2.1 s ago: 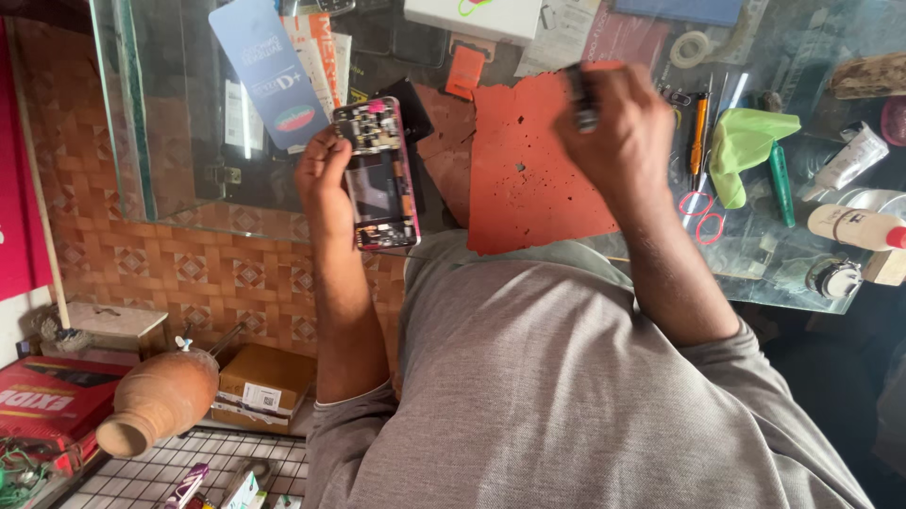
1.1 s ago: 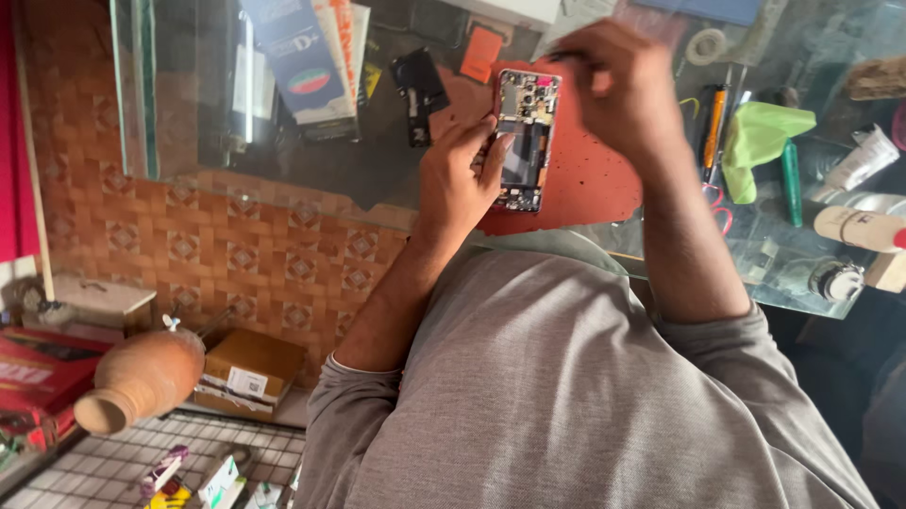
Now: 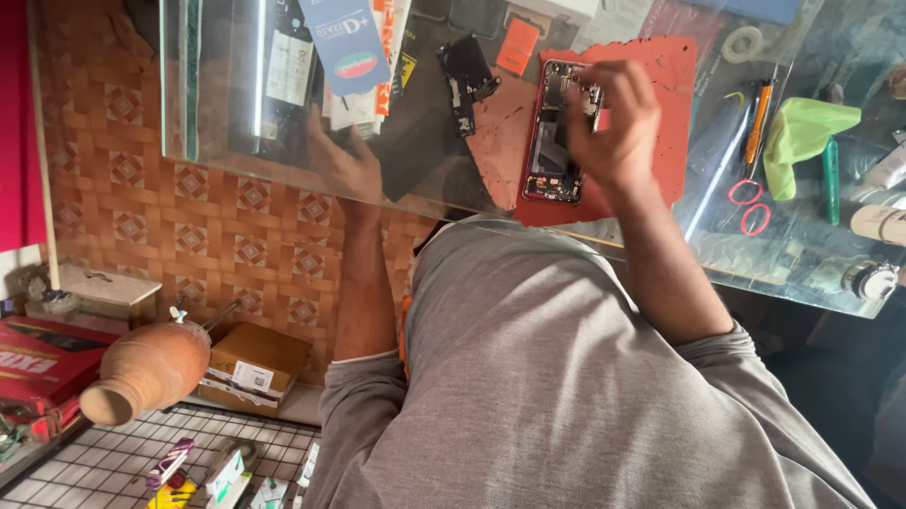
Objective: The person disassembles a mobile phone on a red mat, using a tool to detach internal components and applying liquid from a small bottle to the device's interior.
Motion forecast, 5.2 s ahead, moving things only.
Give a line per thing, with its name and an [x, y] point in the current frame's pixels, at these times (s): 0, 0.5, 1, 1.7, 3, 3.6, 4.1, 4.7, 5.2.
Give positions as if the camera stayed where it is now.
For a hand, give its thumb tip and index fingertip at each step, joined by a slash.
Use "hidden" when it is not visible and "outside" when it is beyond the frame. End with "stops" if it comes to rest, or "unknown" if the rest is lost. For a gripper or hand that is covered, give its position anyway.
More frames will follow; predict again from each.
black plastic phone inner cover: [466, 79] [443, 72] [454, 66] [414, 84] [529, 5] [637, 48] [616, 60] [608, 55] [659, 35]
white Combo LCD packet: hidden [320, 145] [332, 225] [419, 68] [445, 42] [560, 254] [547, 248] [470, 103] [441, 189]
left hand: [357, 129]/[310, 104] [320, 192]/[325, 207] [303, 246]/[312, 250] [397, 128]/[351, 92] [470, 89]/[384, 20] [559, 250]/[556, 204] [557, 240]/[539, 205] [482, 140]/[446, 46] [462, 196]/[421, 152]
right hand: [576, 86]/[584, 73] [449, 106]/[474, 60] [463, 101]/[489, 49] [433, 121]/[441, 71] [521, 36]/[552, 4] [624, 71]/[653, 52] [606, 84]/[635, 60] [601, 82]/[633, 52] [648, 57]/[683, 40]

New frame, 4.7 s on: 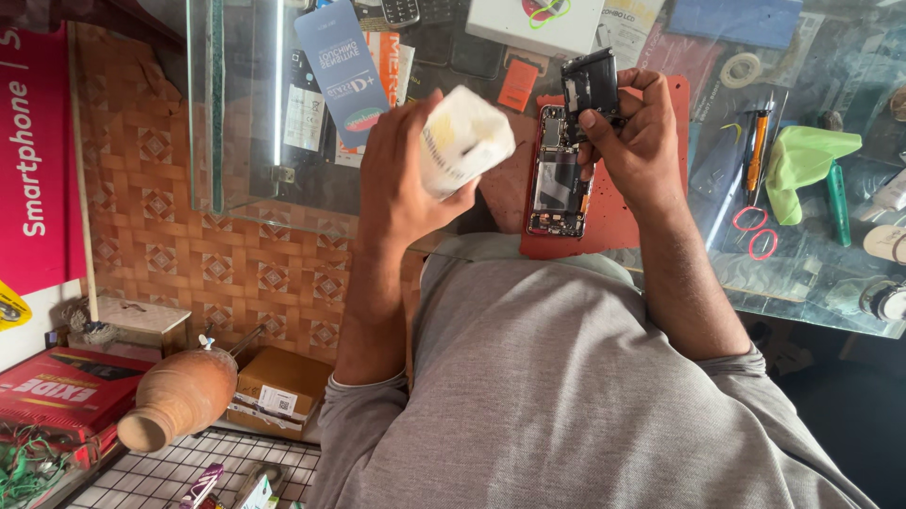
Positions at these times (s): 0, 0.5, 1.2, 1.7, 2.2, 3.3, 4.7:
opened red-framed smartphone: [562, 171] [562, 171] [562, 171] [562, 171] [562, 171] [563, 160] [575, 147]
black plastic phone inner cover: [590, 89] [637, 70] [629, 68] [409, 112] [394, 113] stops
white Combo LCD packet: [462, 141] [437, 223] [436, 129] [408, 112] [409, 114] [386, 116] [386, 116]
metal tweezers: [773, 147] [773, 147] [773, 147] [773, 147] [773, 147] hidden [605, 188]
left hand: [475, 174]/[434, 96] [456, 228]/[414, 193] [455, 166]/[410, 97] [356, 127]/[349, 95] [367, 124]/[345, 95] [582, 127]/[561, 79] [577, 106]/[565, 73]
right hand: [586, 114]/[614, 84] [628, 90]/[661, 72] [620, 91]/[656, 64] [436, 131]/[428, 86] [464, 137]/[458, 86] [753, 181]/[767, 179] [617, 212]/[614, 178]

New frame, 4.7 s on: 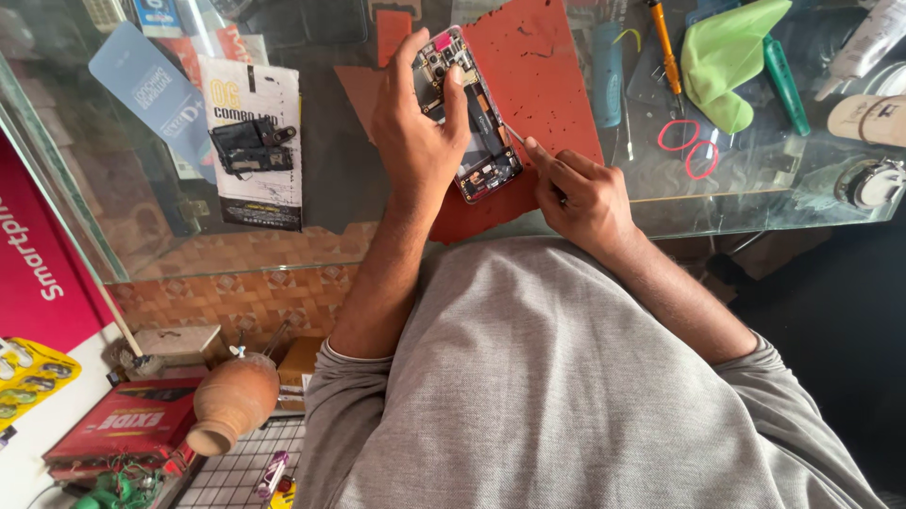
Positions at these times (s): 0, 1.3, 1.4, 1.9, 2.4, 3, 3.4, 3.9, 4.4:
opened red-framed smartphone: [470, 116] [464, 115] [463, 119] [467, 113] [465, 113] [481, 113] [474, 111] [462, 125] [456, 134]
metal tweezers: [527, 144] [518, 130] [515, 130] [514, 127] [510, 124] [523, 106] [603, 74] stops
left hand: [453, 68]/[422, 33] [451, 68]/[418, 30] [451, 67]/[418, 32] [461, 75]/[420, 28] [460, 74]/[420, 25] [466, 73]/[431, 24] [461, 75]/[423, 24] [461, 78]/[432, 26] [463, 90]/[411, 20]
right hand: [545, 171]/[527, 138] [535, 154]/[520, 121] [539, 157]/[522, 125] [532, 155]/[515, 121] [529, 153]/[511, 116] [528, 142]/[516, 96] [827, 10]/outside outside outside

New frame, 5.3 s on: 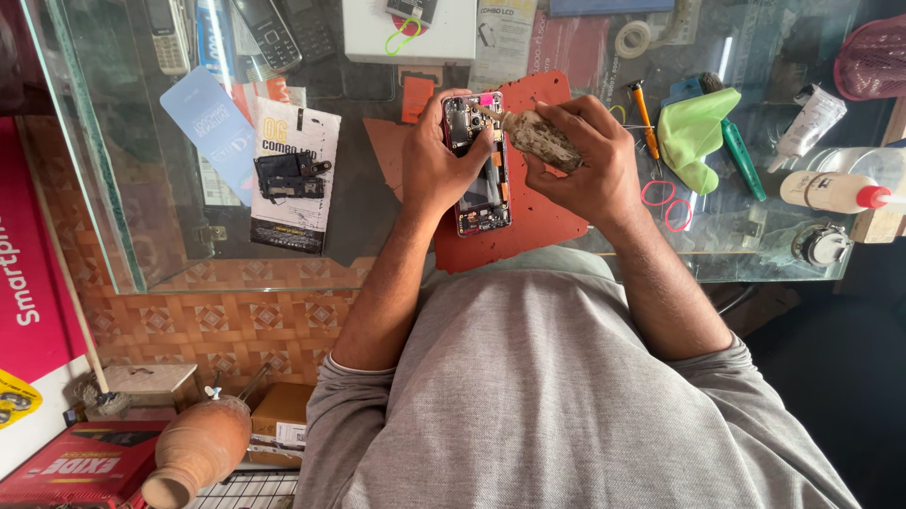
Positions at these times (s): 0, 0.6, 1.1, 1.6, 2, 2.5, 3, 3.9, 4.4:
opened red-framed smartphone: [477, 163] [476, 163] [477, 161] [469, 152] [469, 150] [468, 149] [468, 147] [471, 142] [487, 176]
small grimy needle-tip bottle: [542, 140] [576, 154] [582, 196] [596, 242] [588, 248] [576, 250] [557, 253] [652, 194] hidden
left hand: [490, 130]/[468, 95] [487, 130]/[469, 99] [486, 125]/[467, 95] [476, 120]/[452, 89] [470, 119]/[446, 91] [469, 118]/[441, 92] [464, 114]/[438, 91] [463, 116]/[428, 91] [460, 168]/[428, 143]
right hand: [537, 153]/[541, 105] [566, 169]/[576, 123] [570, 207]/[578, 167] [583, 256]/[592, 215] [576, 261]/[587, 220] [566, 259]/[575, 220] [548, 267]/[552, 223] [641, 207]/[670, 168] [740, 35]/[801, 11]

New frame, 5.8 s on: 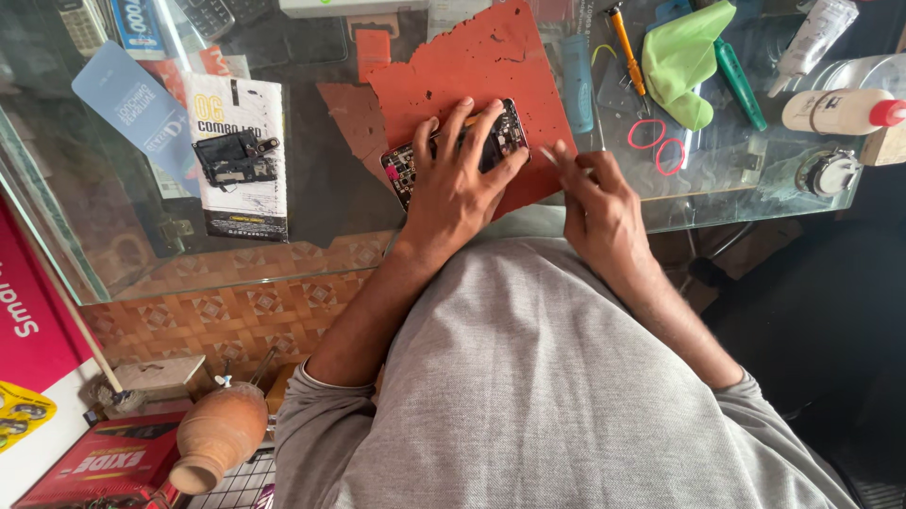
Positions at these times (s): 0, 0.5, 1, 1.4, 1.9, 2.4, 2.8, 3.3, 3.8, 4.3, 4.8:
metal tweezers: [562, 164] [546, 172] [540, 167] [539, 162] [538, 162] [539, 161] [538, 161] [548, 181] stops
right hand: [578, 187]/[560, 146] [557, 195]/[543, 169] [544, 188]/[535, 159] [544, 186]/[531, 155] [544, 186]/[530, 157] [539, 184]/[527, 154] [535, 178]/[524, 149] [533, 169]/[520, 147] [535, 165]/[520, 142] [540, 167]/[527, 144] [534, 159]/[520, 138]

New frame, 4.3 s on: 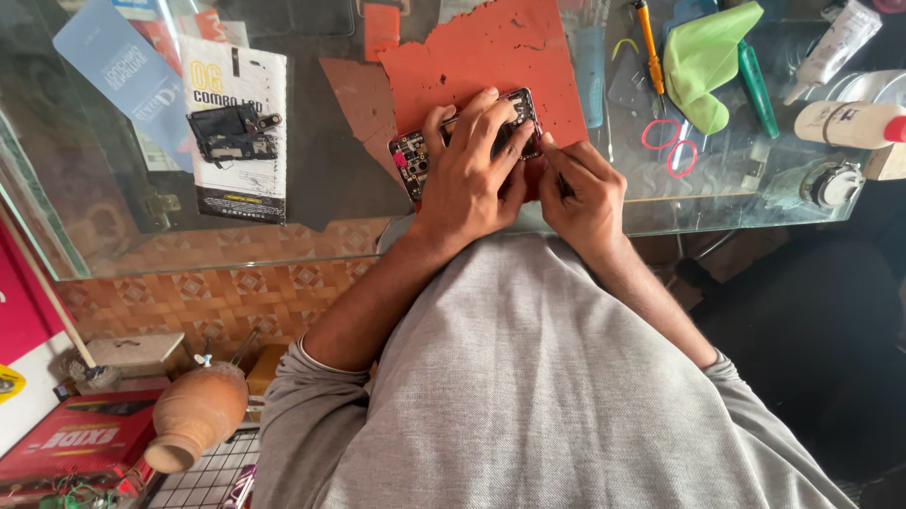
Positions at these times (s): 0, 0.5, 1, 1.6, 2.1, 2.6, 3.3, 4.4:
metal tweezers: [559, 177] [558, 174] [557, 175] [556, 172] [549, 164] [555, 165] [552, 163] [550, 157]
left hand: [521, 167]/[526, 125] [524, 168]/[527, 123] [520, 171]/[525, 117] [529, 164]/[527, 118] [527, 157]/[523, 113] [529, 169]/[525, 112] [528, 166]/[519, 110] [528, 167]/[517, 105]
right hand: [553, 161]/[543, 137] [548, 153]/[536, 130] [550, 163]/[540, 137] [548, 158]/[538, 130] [541, 153]/[530, 129] [542, 146]/[530, 118] [539, 149]/[531, 119] [537, 141]/[529, 112]

